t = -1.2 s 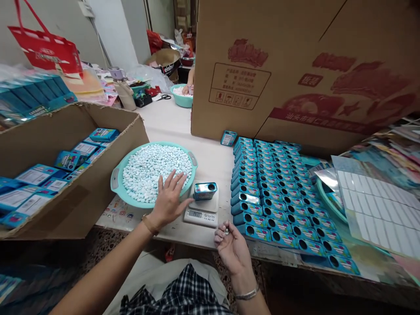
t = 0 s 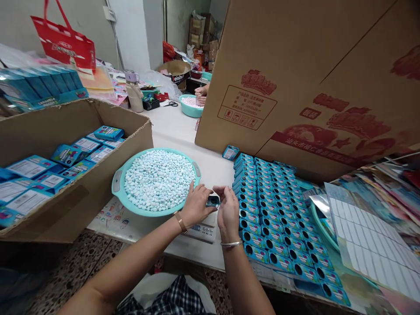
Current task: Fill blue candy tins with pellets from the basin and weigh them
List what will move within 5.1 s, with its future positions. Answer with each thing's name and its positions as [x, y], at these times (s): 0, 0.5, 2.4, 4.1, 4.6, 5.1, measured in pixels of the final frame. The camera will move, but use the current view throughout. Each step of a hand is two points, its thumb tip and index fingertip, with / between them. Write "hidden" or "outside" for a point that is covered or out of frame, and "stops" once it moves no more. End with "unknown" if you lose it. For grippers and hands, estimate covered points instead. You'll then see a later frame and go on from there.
blue candy tin: hidden hidden hidden [12, 195] [16, 202] [9, 169]
left hand: [216, 206]/[213, 194] [167, 216]/[169, 205] unknown
right hand: [227, 187]/[221, 188] [229, 208]/[227, 207] [155, 170]/[156, 173] [170, 169]/[170, 165] [168, 168]/[168, 165] [155, 164]/[154, 165]

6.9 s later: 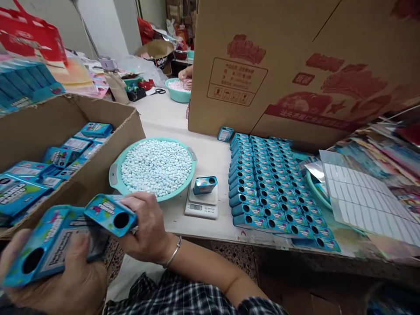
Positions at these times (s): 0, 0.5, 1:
blue candy tin: [110, 215] [145, 182] [115, 206]
blue candy tin: hidden [129, 190] [79, 215]
right hand: [109, 233]/[121, 199] [116, 221]/[164, 169] [144, 177]/[151, 163]

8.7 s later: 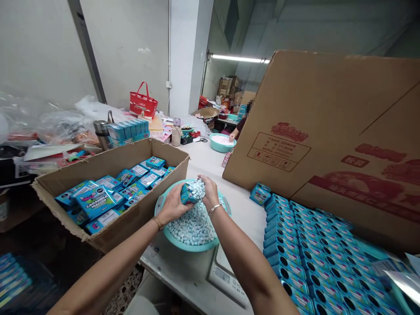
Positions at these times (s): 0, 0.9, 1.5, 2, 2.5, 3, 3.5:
blue candy tin: [189, 190] [188, 189] [186, 189] [188, 190] [185, 199] [194, 193] [192, 189]
blue candy tin: [186, 196] [185, 194] [184, 196] [186, 198] [183, 206] [192, 200] [190, 196]
left hand: [192, 203]/[188, 183] [188, 203]/[189, 185] [188, 202]/[186, 184] [190, 205]/[188, 185] [180, 213]/[185, 198] [193, 207]/[192, 187] [192, 204]/[191, 186]
right hand: [200, 176]/[199, 177] [198, 176]/[196, 178] [201, 173]/[192, 176] [199, 174]/[189, 175] [203, 197]/[205, 191] [205, 183]/[204, 183] [203, 180]/[203, 180]

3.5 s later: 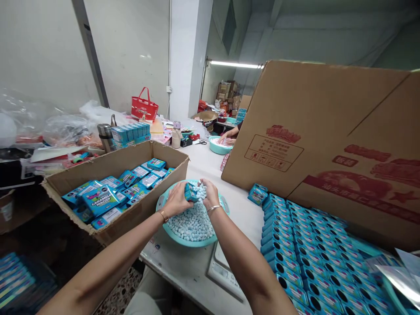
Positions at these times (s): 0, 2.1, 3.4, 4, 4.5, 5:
blue candy tin: [192, 189] [191, 192] [200, 191] [242, 244] [240, 245] [231, 242]
blue candy tin: [190, 195] [189, 200] [198, 204] [240, 258] [226, 266] [180, 261]
left hand: [192, 203]/[191, 185] [192, 206]/[190, 187] [205, 209]/[197, 185] [245, 269]/[238, 237] [229, 275]/[233, 255] [186, 266]/[184, 250]
right hand: [202, 181]/[202, 181] [202, 174]/[195, 180] [212, 181]/[202, 188] [259, 202]/[255, 204] [243, 198]/[240, 201] [237, 250]/[236, 241]

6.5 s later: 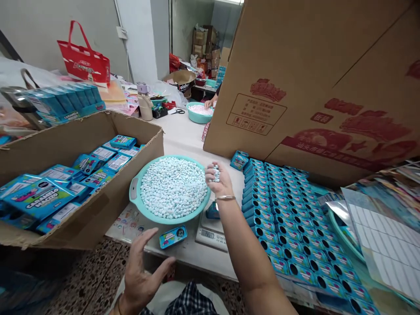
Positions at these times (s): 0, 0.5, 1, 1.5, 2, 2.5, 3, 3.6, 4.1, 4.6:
blue candy tin: [213, 211] [233, 208] [231, 207] [225, 211] stops
handful of pale blue candy pellets: [215, 173] [242, 197] [241, 197] [256, 200] [251, 200] [241, 198] [245, 197] [281, 213] [268, 209] [259, 218]
left hand: [170, 253]/[158, 229] [230, 214]/[231, 202] [231, 212]/[233, 204] [223, 209]/[222, 190] [227, 216]/[228, 198] [228, 217]/[228, 203] [228, 216]/[228, 201] [223, 207]/[223, 190] [227, 212]/[227, 197] [223, 214]/[224, 204]
right hand: [214, 161]/[215, 167] [250, 184]/[246, 189] [249, 184]/[243, 190] [260, 188]/[259, 194] [258, 185]/[253, 193] [250, 185]/[244, 192] [252, 184]/[248, 191] [287, 201]/[283, 208] [277, 197]/[269, 202] [267, 205]/[263, 208]

